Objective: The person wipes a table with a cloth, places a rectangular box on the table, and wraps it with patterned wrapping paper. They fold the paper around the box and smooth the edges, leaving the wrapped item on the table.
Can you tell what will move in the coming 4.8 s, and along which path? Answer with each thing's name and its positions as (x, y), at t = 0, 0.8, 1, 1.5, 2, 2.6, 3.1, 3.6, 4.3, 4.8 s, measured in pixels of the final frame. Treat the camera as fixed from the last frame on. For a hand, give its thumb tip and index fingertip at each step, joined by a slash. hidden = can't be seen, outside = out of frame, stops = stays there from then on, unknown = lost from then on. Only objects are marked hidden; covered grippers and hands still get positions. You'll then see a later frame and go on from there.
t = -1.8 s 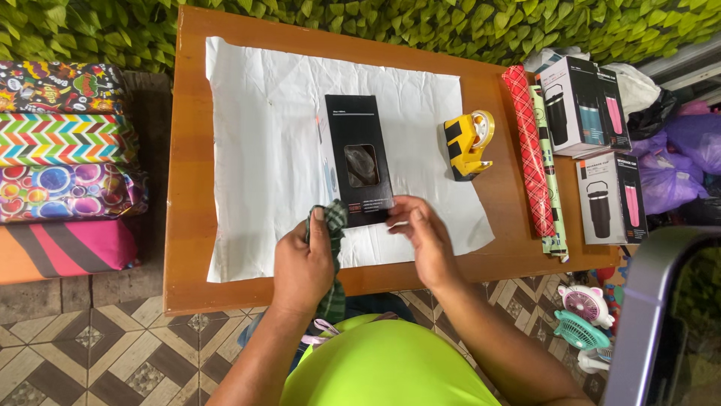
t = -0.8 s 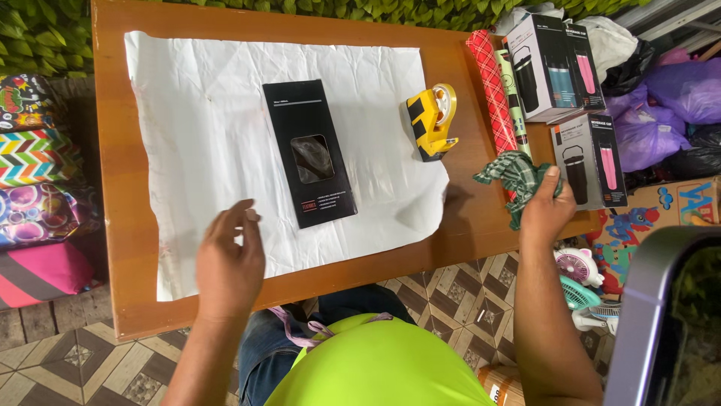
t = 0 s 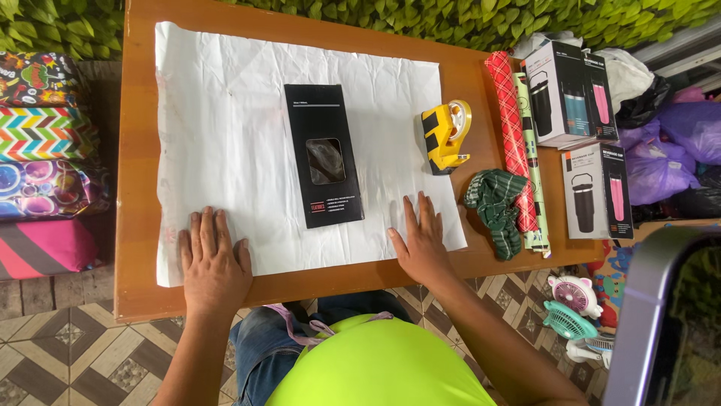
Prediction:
yellow tape dispenser: (446, 136) (446, 136) (431, 110) (470, 124) stops
black tumbler box with window and orange end: (322, 156) (322, 156) (322, 156) (322, 156) (322, 156) (306, 146) (317, 135) (332, 117) (357, 111) (360, 113)
white-backed London print wrapping paper sheet: (306, 158) (306, 158) (306, 158) (306, 158) (306, 158) (269, 152) (272, 149) (296, 142) (316, 112) (312, 118)
left hand: (243, 241)/(216, 212) (263, 255)/(231, 227) (263, 255)/(232, 226) (265, 255)/(233, 226) (267, 256)/(234, 226) (287, 282)/(255, 250) (332, 282)/(304, 249) (380, 273)/(361, 235) (274, 223)/(257, 188) (280, 227)/(261, 188)
right hand: (391, 230)/(408, 197) (431, 162)/(457, 145) (440, 135)/(453, 134) (464, 145)/(477, 151) (404, 201)/(430, 173) (375, 187)/(385, 151) (383, 198)/(398, 168) (372, 229)/(384, 196) (415, 202)/(411, 176) (413, 211)/(422, 180)

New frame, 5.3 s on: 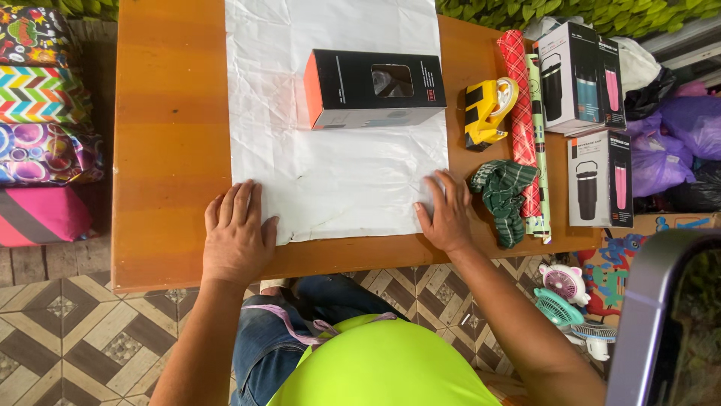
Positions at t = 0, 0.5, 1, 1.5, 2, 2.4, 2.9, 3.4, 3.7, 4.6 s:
black tumbler box with window and orange end: (374, 89) (374, 89) (374, 89) (374, 89) (374, 89) (374, 89) (358, 85) (337, 122) (333, 161) (360, 182)
left hand: (274, 218)/(254, 186) (271, 230)/(269, 189) (271, 228)/(261, 187) (271, 227)/(261, 187) (271, 226)/(260, 187) (271, 227)/(262, 187) (270, 225)/(261, 186) (270, 225)/(254, 186) (258, 224)/(236, 186) (248, 222)/(229, 195)
right hand: (418, 204)/(430, 176) (408, 201)/(420, 170) (407, 201)/(419, 168) (406, 199)/(418, 168) (407, 199)/(416, 171) (416, 148)/(438, 113) (404, 120)/(422, 51) (383, 158)/(402, 99) (380, 197)/(398, 139) (403, 219)/(424, 163)

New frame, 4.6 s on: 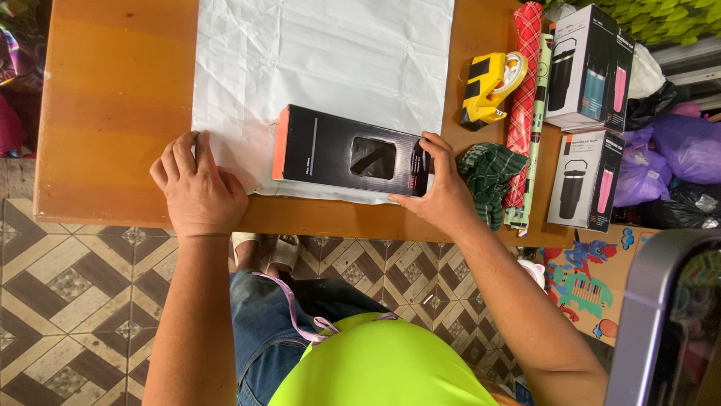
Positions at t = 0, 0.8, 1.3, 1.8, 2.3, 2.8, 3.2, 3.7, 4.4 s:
left hand: (221, 174)/(202, 139) (221, 173)/(202, 139) (221, 171)/(206, 139) (224, 172)/(210, 140) (227, 172)/(210, 140) (228, 177)/(213, 137) (226, 211)/(216, 167) (220, 208)/(229, 178) (222, 206)/(229, 178)
right hand: (391, 199)/(424, 142) (429, 210)/(445, 164) (407, 210)/(406, 201) (410, 198)/(419, 178) (396, 204)/(403, 190) (398, 212)/(419, 181) (398, 216)/(414, 183) (404, 208)/(406, 192) (413, 213)/(436, 176)

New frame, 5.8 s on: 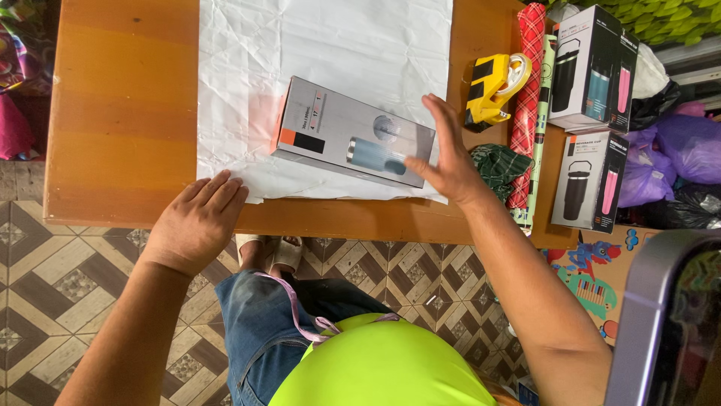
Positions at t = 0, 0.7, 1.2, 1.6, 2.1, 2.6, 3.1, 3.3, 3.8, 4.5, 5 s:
black tumbler box with window and orange end: (354, 133) (356, 144) (354, 138) (347, 136) (349, 145) (349, 145) (349, 145) (351, 148) (353, 151) (353, 151) (355, 143)
left hand: (229, 208)/(240, 186) (231, 207)/(240, 184) (230, 207)/(239, 185) (229, 204)/(237, 185) (228, 200)/(237, 185) (225, 206)/(232, 189) (273, 217)/(297, 185) (300, 219)/(319, 177) (305, 201)/(325, 165) (317, 187)/(326, 161) (320, 176)/(328, 151)
right hand: (399, 166)/(420, 103) (415, 184)/(399, 120) (414, 145)/(392, 111) (399, 178)/(390, 131) (417, 189)/(435, 161) (415, 209)/(416, 204) (416, 207)/(419, 202) (417, 207)/(419, 201) (418, 201)/(423, 196) (410, 205)/(434, 179) (385, 198)/(405, 154)

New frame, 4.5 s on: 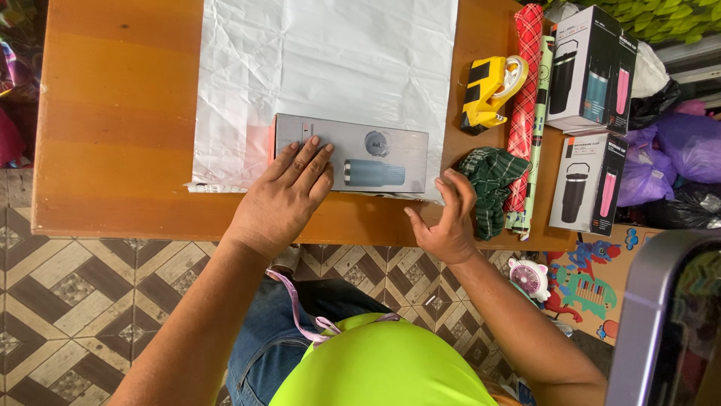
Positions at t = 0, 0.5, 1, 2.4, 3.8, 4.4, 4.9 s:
black tumbler box with window and orange end: (350, 153) (353, 145) (355, 132) (367, 168) (350, 166) (356, 175) (351, 166)
white-backed London print wrapping paper sheet: (326, 79) (324, 78) (326, 76) (326, 102) (324, 108) stops
left hand: (314, 189)/(323, 164) (317, 178)/(325, 153) (321, 161)/(327, 141) (335, 179)/(320, 174) (185, 163)/(191, 169) (332, 255)/(344, 210) (354, 233)/(342, 179)
right hand: (409, 207)/(434, 180) (384, 199)/(404, 154) (389, 182)/(408, 144) (398, 187)/(393, 163) (384, 184)/(384, 163) (390, 191)/(387, 171) (387, 179)/(386, 161)

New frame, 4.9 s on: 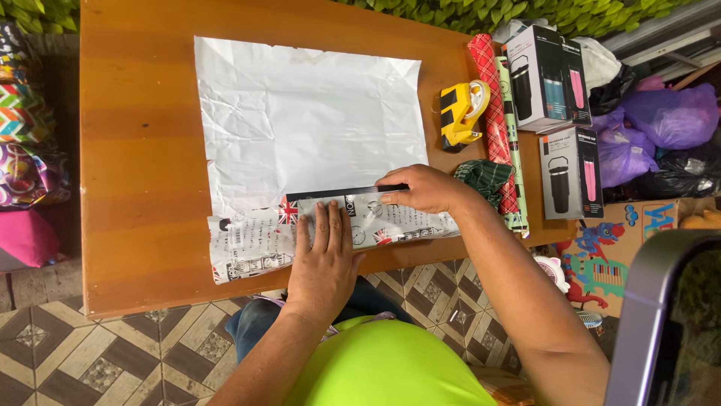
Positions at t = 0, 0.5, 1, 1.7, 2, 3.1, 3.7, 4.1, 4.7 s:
yellow tape dispenser: (462, 114) (462, 114) (462, 114) (462, 114) (462, 114) (457, 117) (458, 131) stops
white-backed London print wrapping paper sheet: (319, 158) (319, 156) (324, 156) (339, 155) (332, 156) (335, 160) (336, 156) stops
left hand: (361, 255)/(342, 210) (358, 250)/(342, 207) (358, 250)/(344, 205) (361, 250)/(346, 204) (373, 237)/(340, 202) stops
right hand: (382, 203)/(378, 187) (381, 206)/(376, 190) (383, 203)/(376, 179) (386, 217)/(387, 189) (428, 175)/(427, 162) (481, 116)/(476, 117) (488, 131)/(484, 136) (480, 152)/(478, 161) (456, 167)/(455, 173)

